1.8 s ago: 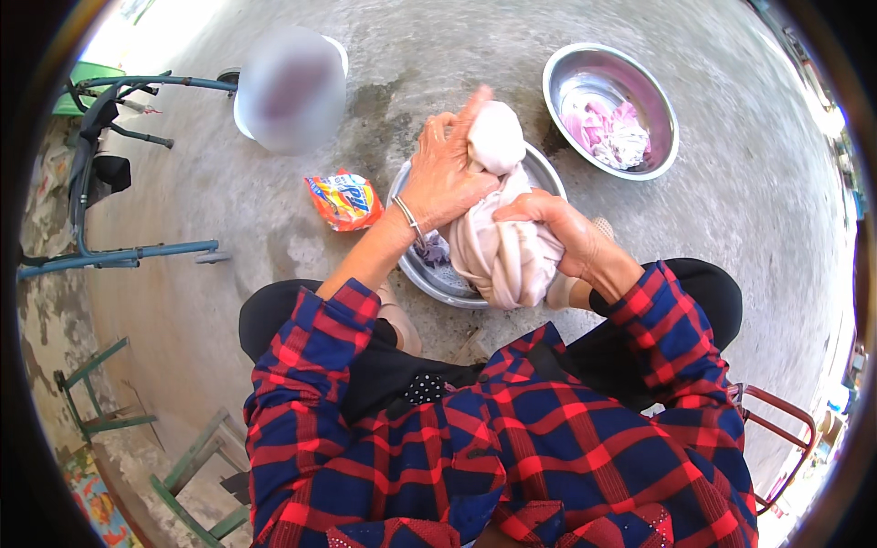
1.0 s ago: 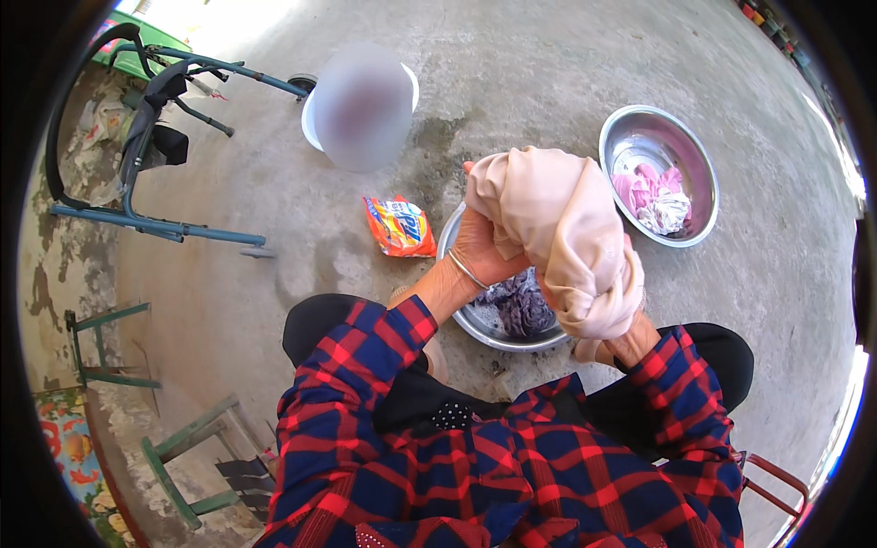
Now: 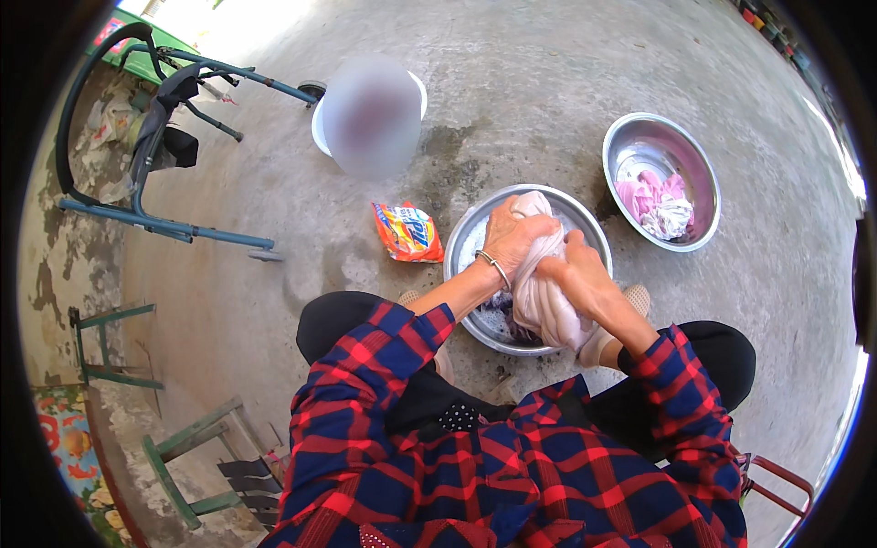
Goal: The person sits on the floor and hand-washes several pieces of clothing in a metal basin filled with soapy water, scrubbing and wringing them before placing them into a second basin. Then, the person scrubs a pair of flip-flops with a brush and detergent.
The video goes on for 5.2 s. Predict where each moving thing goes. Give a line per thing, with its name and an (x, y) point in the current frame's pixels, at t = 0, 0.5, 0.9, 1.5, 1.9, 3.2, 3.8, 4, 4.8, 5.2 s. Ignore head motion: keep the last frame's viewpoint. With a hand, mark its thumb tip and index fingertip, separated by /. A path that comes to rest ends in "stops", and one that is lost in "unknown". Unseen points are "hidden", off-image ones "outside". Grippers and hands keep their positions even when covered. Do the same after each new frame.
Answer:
pale beige garment: (543, 274) (545, 212) (544, 215) (533, 235) (554, 265) (582, 236) (653, 209) stops
dark purple patterned garment: (507, 312) (507, 312) (507, 312) (507, 312) (507, 312) (507, 312) (507, 312) (507, 312) (498, 314) (476, 349)
left hand: (551, 224)/(546, 213) (515, 148)/(508, 148) (504, 151)/(554, 168) (556, 198)/(564, 224) (580, 239)/(577, 254) (530, 189)/(557, 216) (490, 243)/(480, 245) (495, 251)/(491, 253) (523, 300)/(520, 250) (484, 258)/(486, 243)
right hand: (540, 264)/(566, 252) (596, 198)/(578, 193) (565, 226)/(573, 191) (514, 317)/(507, 295) (504, 340)/(501, 324) (598, 224)/(600, 219) (574, 276)/(595, 231) (517, 331)/(536, 279) (583, 237)/(568, 209) (637, 196)/(630, 201)

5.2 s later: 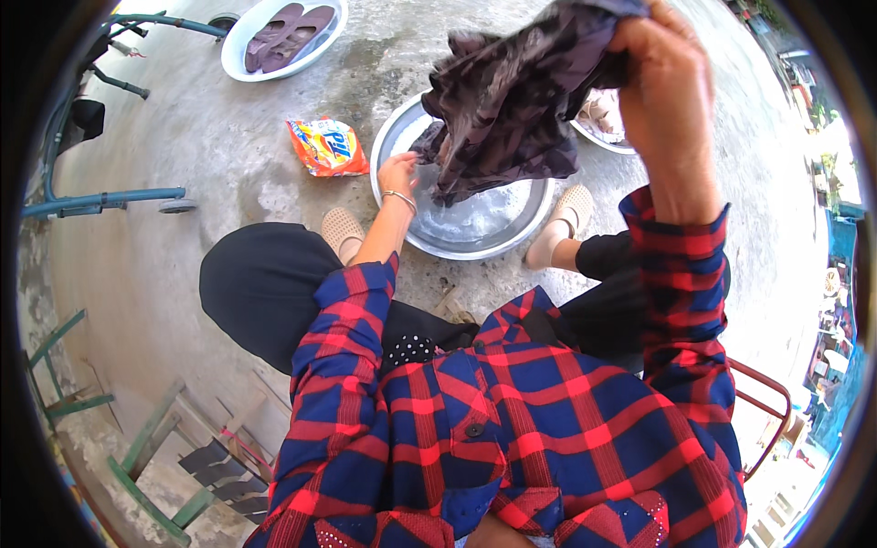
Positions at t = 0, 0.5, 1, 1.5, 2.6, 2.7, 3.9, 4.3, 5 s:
dark purple patterned garment: (504, 110) (498, 155) (471, 171) (478, 144) (465, 177) (465, 181) (474, 180) (460, 171) (468, 186)
left hand: (411, 167)/(412, 151) (434, 138)/(449, 130) (448, 129)/(463, 109) (380, 96)/(446, 68) (416, 125)/(431, 106) (412, 122)/(425, 103) (439, 133)/(449, 118) (404, 121)/(428, 111) (442, 123)/(471, 127)
right hand: (610, 50)/(608, 47) (572, 99)/(546, 88) (503, 212)/(490, 196) (503, 155)/(476, 103) (513, 175)/(529, 144) (508, 183)/(525, 148) (520, 157)/(517, 138) (520, 158)/(509, 146) (462, 134)/(471, 125)

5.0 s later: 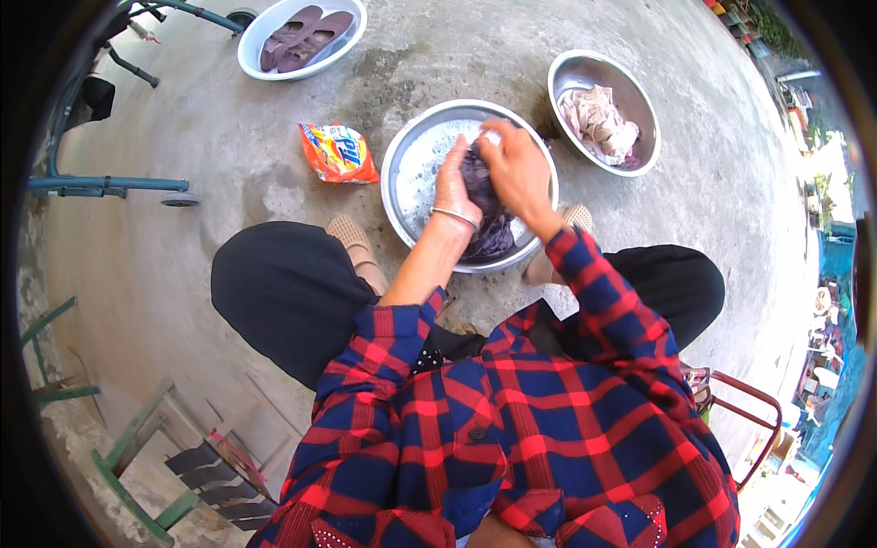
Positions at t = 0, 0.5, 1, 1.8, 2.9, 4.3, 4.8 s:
dark purple patterned garment: (482, 199) (475, 222) (499, 191) (573, 91) (438, 197) (473, 168) (494, 173)
left hand: (456, 137)/(483, 143) (463, 151)/(485, 158) (468, 115)/(519, 135) (501, 151)/(496, 121) (453, 222)/(457, 198) (417, 133)/(468, 137) (467, 147)/(484, 143)
right hand: (476, 149)/(484, 140) (465, 164)/(477, 170) (496, 170)/(509, 136) (739, 88)/(735, 70) (480, 227)/(481, 193) (490, 179)/(506, 140) (499, 143)/(520, 124)

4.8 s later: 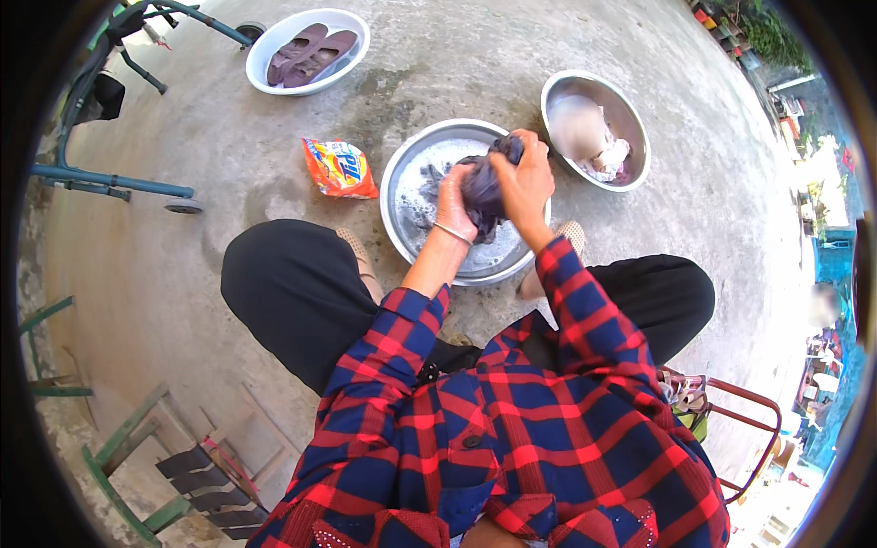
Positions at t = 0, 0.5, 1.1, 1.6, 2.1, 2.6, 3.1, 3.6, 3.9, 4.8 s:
dark purple patterned garment: (486, 188) (493, 189) (479, 213) (508, 201) (480, 187) (472, 206) (489, 216) (486, 221) (470, 220) (487, 186)
left hand: (462, 163)/(478, 159) (471, 154)/(492, 159) (506, 170)/(481, 165) (491, 223)/(496, 186) (415, 157)/(437, 139) (453, 167)/(455, 162) (484, 175)/(482, 176) (473, 182)/(462, 154) (459, 210)/(449, 200) (426, 157)/(456, 160)
right hand: (491, 159)/(511, 141) (511, 150)/(534, 143) (487, 224)/(489, 162) (532, 185)/(526, 163) (520, 200)/(528, 160) (474, 160)/(488, 157) (506, 174)/(506, 177) (495, 193)/(501, 175) (481, 221)/(475, 184) (520, 173)/(495, 138)

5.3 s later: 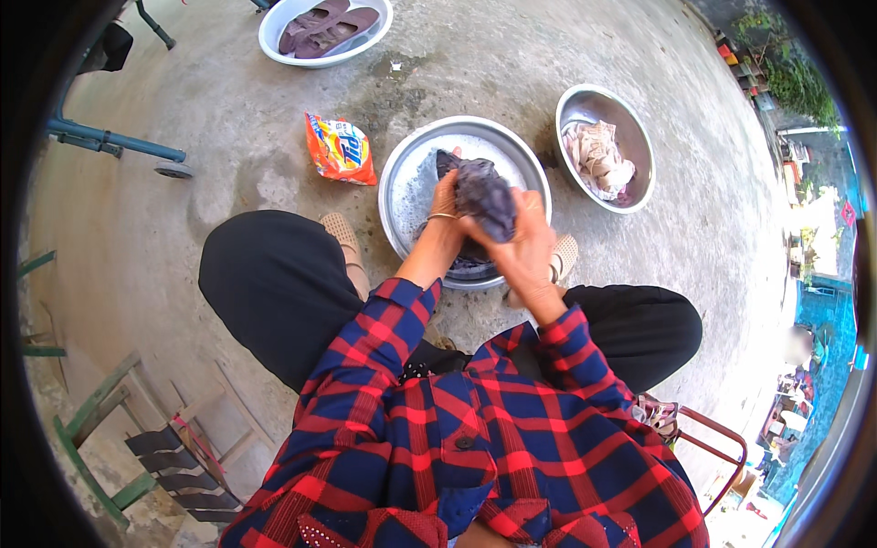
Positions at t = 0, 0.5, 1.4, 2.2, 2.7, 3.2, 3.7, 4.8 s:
dark purple patterned garment: (481, 199) (484, 205) (483, 207) (517, 194) (497, 167) (478, 192) (461, 219) (504, 182)
left hand: (463, 157)/(478, 158) (458, 156)/(483, 164) (471, 157)/(493, 172) (530, 180)/(536, 128) (494, 143)/(485, 93) (441, 196)/(443, 153) (448, 237)/(453, 208) (506, 161)/(529, 125)
right hand: (467, 223)/(499, 195) (488, 212)/(492, 172) (483, 197)/(499, 185) (549, 185)/(552, 114) (533, 195)/(528, 174) (511, 193)/(527, 168) (472, 249)/(467, 204) (492, 232)/(534, 175)

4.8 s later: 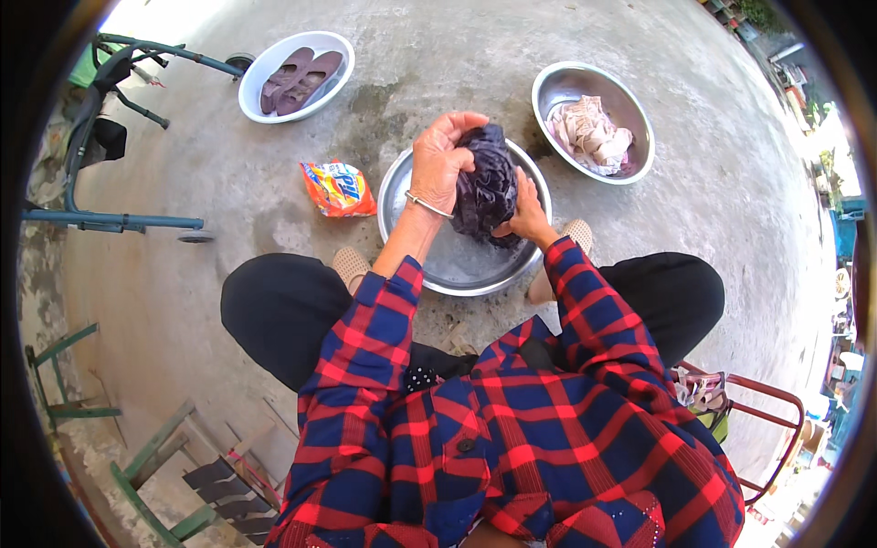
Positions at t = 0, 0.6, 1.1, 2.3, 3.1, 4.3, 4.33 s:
dark purple patterned garment: (484, 185) (488, 160) (487, 175) (471, 203) (447, 203) (467, 198) (471, 201)
left hand: (466, 167)/(478, 125) (448, 146)/(428, 84) (406, 193)/(418, 199) (469, 206)/(476, 203) (380, 169)/(412, 154) (457, 158)/(426, 155) (457, 160)/(420, 152)
right hand: (493, 236)/(521, 169) (515, 174)/(494, 162) (521, 159)/(515, 145) (479, 212)/(470, 211) (482, 216)/(462, 218) (472, 163)/(457, 171) (466, 163)/(451, 176)

